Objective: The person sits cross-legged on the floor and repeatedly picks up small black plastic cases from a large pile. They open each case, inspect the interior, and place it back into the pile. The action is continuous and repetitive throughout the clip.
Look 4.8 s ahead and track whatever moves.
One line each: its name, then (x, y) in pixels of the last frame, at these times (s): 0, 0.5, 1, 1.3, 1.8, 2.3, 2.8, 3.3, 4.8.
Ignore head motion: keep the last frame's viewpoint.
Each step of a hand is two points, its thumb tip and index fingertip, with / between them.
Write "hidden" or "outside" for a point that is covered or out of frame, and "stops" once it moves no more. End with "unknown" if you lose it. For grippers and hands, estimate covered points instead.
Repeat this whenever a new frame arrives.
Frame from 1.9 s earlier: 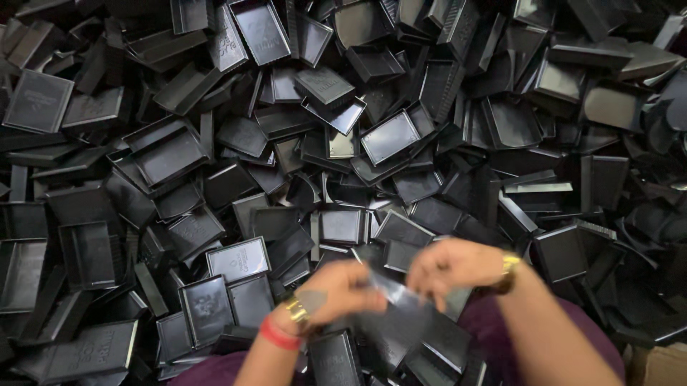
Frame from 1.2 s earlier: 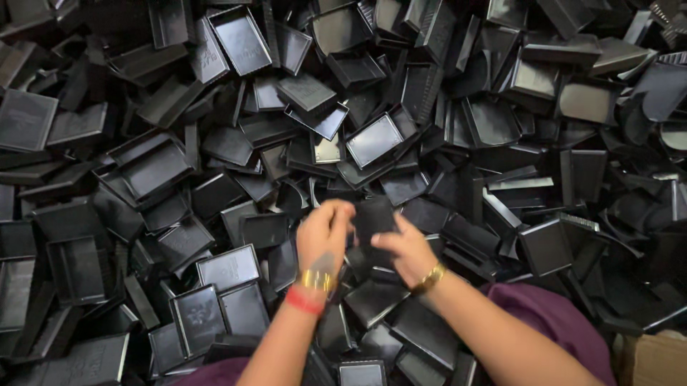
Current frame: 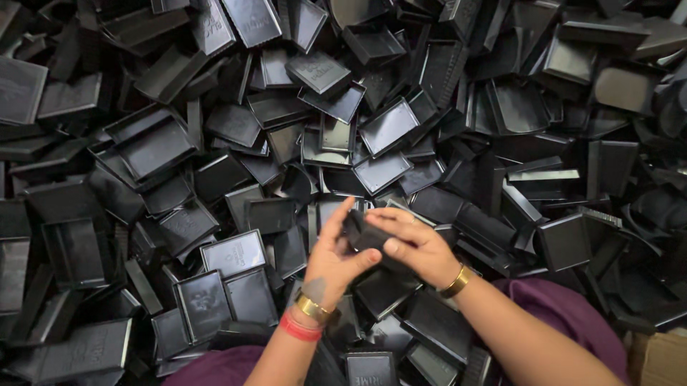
black plastic case half: (374, 233) (407, 257) (426, 345) hidden hidden hidden hidden hidden hidden
ribbed black plastic case half: (361, 234) (403, 260) (426, 347) hidden hidden hidden hidden hidden hidden
black plastic case half: (339, 218) (339, 218) (337, 215) (444, 188) (445, 178) (380, 236) (373, 238) hidden hidden
shallow black plastic lid: (389, 127) (389, 127) (389, 127) (389, 127) (397, 137) (352, 227) (366, 243) hidden hidden
left hand: (375, 259)/(354, 208) (388, 276)/(382, 257) (321, 207)/(314, 198) (375, 181)/(373, 179) (381, 169)/(376, 149) (359, 247)/(335, 201) (367, 243)/(348, 210) (356, 236)/(350, 222) (278, 218)/(255, 203)
right hand: (389, 243)/(372, 219) (435, 223)/(406, 208) (364, 256)/(362, 215) (424, 194)/(439, 168) (446, 174)/(450, 151) (377, 243)/(364, 208) (378, 258)/(365, 218) (403, 208)/(387, 210) (399, 192)/(394, 183)

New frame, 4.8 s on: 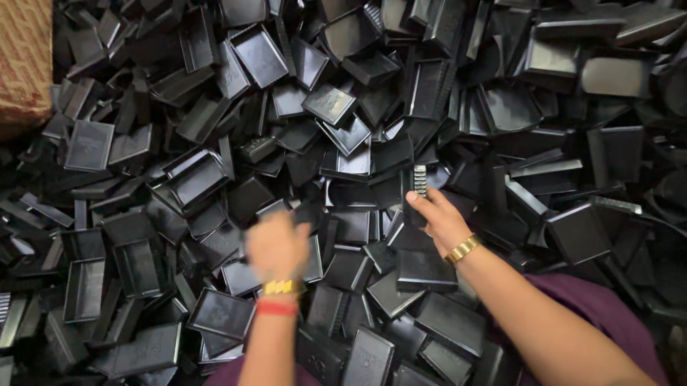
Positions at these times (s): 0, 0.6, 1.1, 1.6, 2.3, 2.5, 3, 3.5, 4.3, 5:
glossy shallow black plastic lid: (243, 274) (243, 274) (243, 274) (243, 274) (243, 274) (243, 274) (243, 274) (261, 267) (352, 240) (356, 244)
ribbed black plastic case half: (414, 195) (377, 229) (391, 214) (372, 235) (358, 235) (368, 245) (399, 309) stops
shallow black plastic lid: (304, 220) (358, 227) (361, 229) (365, 237) (361, 223) (371, 242) hidden hidden hidden hidden
ribbed black plastic case half: hidden hidden hidden hidden hidden hidden (347, 250) (387, 249) (371, 241) (370, 243)
left hand: (304, 230)/(283, 219) (358, 242)/(339, 198) (379, 252)/(365, 221) (373, 254)/(359, 213) (344, 223)/(345, 224) (360, 228)/(363, 239) (323, 229)/(329, 216) (268, 266)/(262, 250) (352, 241)/(347, 216) (355, 239)/(336, 217)
right hand: (413, 197)/(409, 189) (392, 237)/(379, 217) (399, 227)/(390, 203) (387, 263)/(381, 219) (387, 252)/(388, 216) (411, 248)/(399, 244) (382, 259)/(372, 227) (399, 237)/(387, 218) (376, 275)/(372, 213) (377, 280)/(373, 223)

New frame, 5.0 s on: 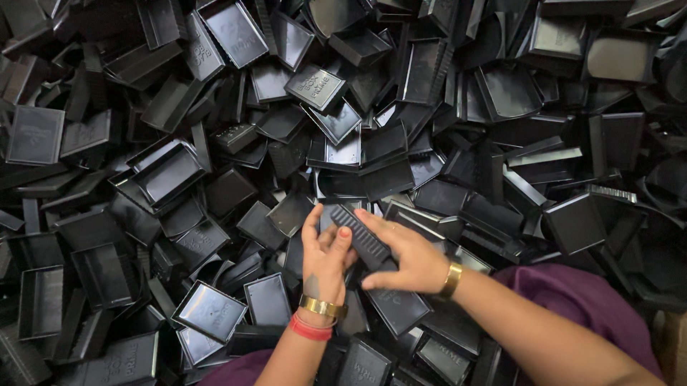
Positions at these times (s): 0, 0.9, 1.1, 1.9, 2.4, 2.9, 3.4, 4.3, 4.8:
ribbed black plastic case half: hidden hidden (325, 237) (376, 201) (353, 228) (381, 216) (370, 232) (429, 252) hidden
shallow black plastic lid: hidden hidden hidden (284, 164) (348, 231) (359, 239) (357, 242) (424, 250) hidden
left hand: (345, 232)/(323, 209) (275, 210)/(274, 210) (298, 221)/(303, 214) (301, 184)/(266, 155) (374, 254)/(326, 202) (381, 262)/(340, 204) (376, 260)/(330, 203) (430, 283)/(412, 252) (336, 237)/(340, 204)
right hand: (369, 275)/(363, 215) (372, 263)/(359, 232) (370, 259)/(370, 198) (397, 193)/(374, 179) (374, 233)/(357, 212) (410, 208)/(383, 193) (396, 240)/(374, 222) (460, 182)/(431, 225) (378, 261)/(363, 271)

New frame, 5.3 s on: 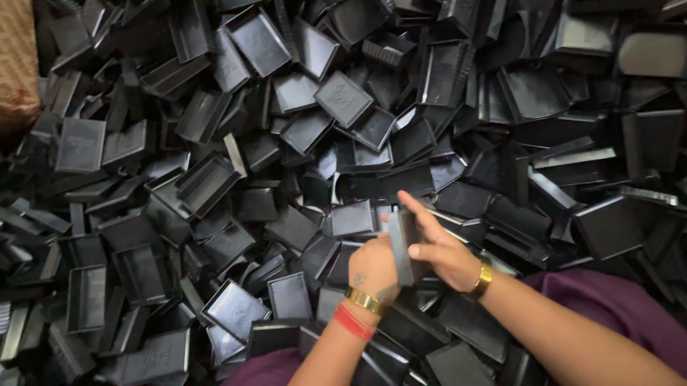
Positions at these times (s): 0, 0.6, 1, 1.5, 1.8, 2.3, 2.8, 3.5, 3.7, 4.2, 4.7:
shallow black plastic lid: (403, 247) (416, 222) (415, 226) (403, 222) (411, 219) (398, 224) hidden hidden hidden hidden hidden
ribbed black plastic case half: (292, 227) (296, 218) (305, 221) (389, 227) (382, 225) (399, 219) hidden hidden hidden hidden hidden
ribbed black plastic case half: hidden hidden hidden hidden hidden hidden (299, 216) (424, 247) (426, 240) (427, 206) (429, 204)
shallow black plastic lid: hidden hidden hidden hidden hidden hidden hidden (336, 189) (327, 182) (413, 224) (409, 211)
left hand: (402, 252)/(395, 245) (315, 223)/(269, 208) (306, 226)/(286, 214) (399, 231)/(391, 202) (395, 239)/(375, 197) (380, 223)/(373, 204) (305, 224)/(285, 210) (346, 215)/(342, 198) (339, 201)/(335, 196) (431, 244)/(408, 199) (420, 230)/(398, 192)
right hand: (413, 252)/(400, 196) (417, 220)/(404, 201) (410, 225)/(399, 204) (412, 235)/(401, 205) (423, 226)/(403, 204) (409, 249)/(408, 204) (428, 262)/(402, 250) (424, 209)/(400, 209) (425, 209)/(403, 201) (437, 218)/(427, 177) (431, 221)/(428, 177)

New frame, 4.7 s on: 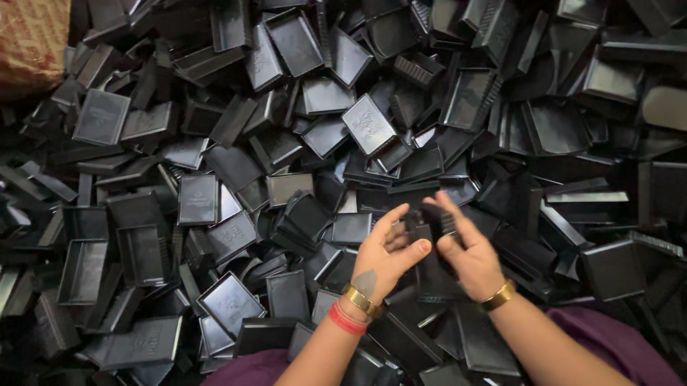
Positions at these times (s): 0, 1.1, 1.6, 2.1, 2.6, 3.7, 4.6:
ribbed black plastic case half: (438, 223) (399, 227) (407, 243) hidden hidden hidden hidden
shallow black plastic lid: (416, 227) (394, 237) (402, 249) hidden hidden hidden hidden
black plastic case half: hidden hidden hidden hidden (339, 215) (450, 242) (443, 234)
ribbed black plastic case half: hidden hidden hidden hidden hidden (236, 220) (384, 216)
left hand: (426, 248)/(407, 207) (385, 232)/(375, 207) (398, 239)/(393, 218) (455, 323)/(461, 299) (335, 207)/(336, 202) (242, 223)/(231, 205) (399, 236)/(367, 184)
right hand: (439, 241)/(439, 197) (413, 262)/(415, 231) (415, 274)/(406, 237) (491, 196)/(446, 199) (423, 248)/(412, 221) (457, 210)/(431, 215) (457, 248)/(440, 219)

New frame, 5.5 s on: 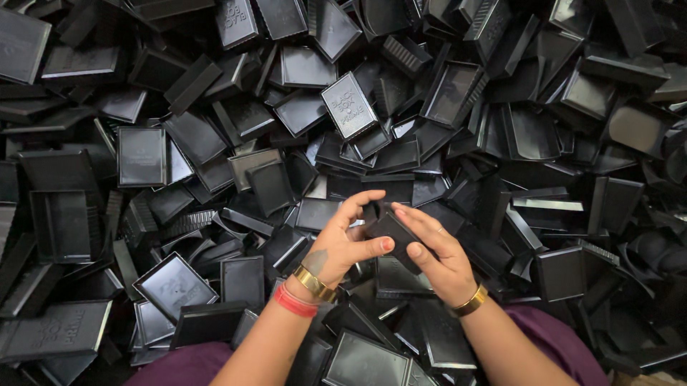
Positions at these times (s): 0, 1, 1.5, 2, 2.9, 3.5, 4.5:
black plastic lid with embossed logo: (350, 105) (350, 105) (350, 105) (350, 105) (350, 105) (350, 105) (373, 250)
black plastic case half: (399, 236) (409, 234) (405, 240) (454, 260) hidden hidden hidden
ribbed black plastic case half: (378, 220) (374, 238) (401, 250) (458, 265) hidden hidden hidden
black plastic case half: hidden hidden hidden hidden (276, 173) (411, 220) (371, 241)
left hand: (391, 246)/(382, 193) (373, 270)/(379, 208) (386, 250)/(378, 221) (445, 307)/(434, 251) (295, 189)/(281, 183) (338, 147)/(358, 113) (366, 250)/(348, 234)
right hand: (412, 250)/(402, 216) (424, 245)/(405, 221) (458, 265)/(417, 204) (517, 213)/(470, 229) (396, 244)/(373, 233) (447, 195)/(399, 202) (422, 249)/(391, 209)

